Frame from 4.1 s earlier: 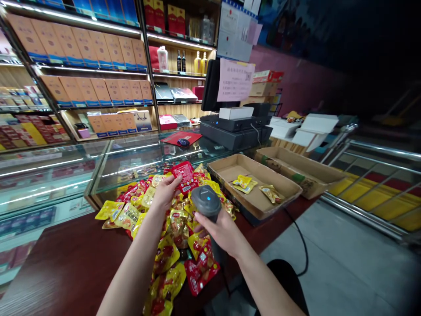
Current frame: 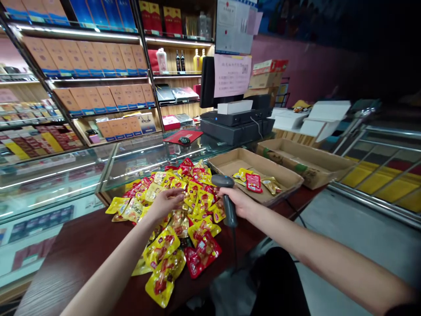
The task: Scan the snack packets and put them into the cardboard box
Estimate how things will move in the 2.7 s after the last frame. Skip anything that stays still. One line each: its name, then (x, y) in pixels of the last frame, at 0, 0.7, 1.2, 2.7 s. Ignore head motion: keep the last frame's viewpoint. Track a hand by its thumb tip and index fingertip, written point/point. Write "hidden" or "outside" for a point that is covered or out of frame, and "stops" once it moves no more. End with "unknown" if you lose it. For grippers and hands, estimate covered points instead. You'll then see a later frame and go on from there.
gray handheld barcode scanner: (226, 193) (212, 189) (206, 191) (206, 213)
yellow snack packet: hidden (189, 197) (188, 194) (187, 177)
left hand: (186, 196)/(185, 192) (201, 207)/(196, 196) (190, 194)/(186, 193) (192, 180)/(185, 180)
right hand: (218, 195)/(216, 191) (206, 193)/(203, 188) (200, 194)/(195, 187) (195, 218)/(197, 213)

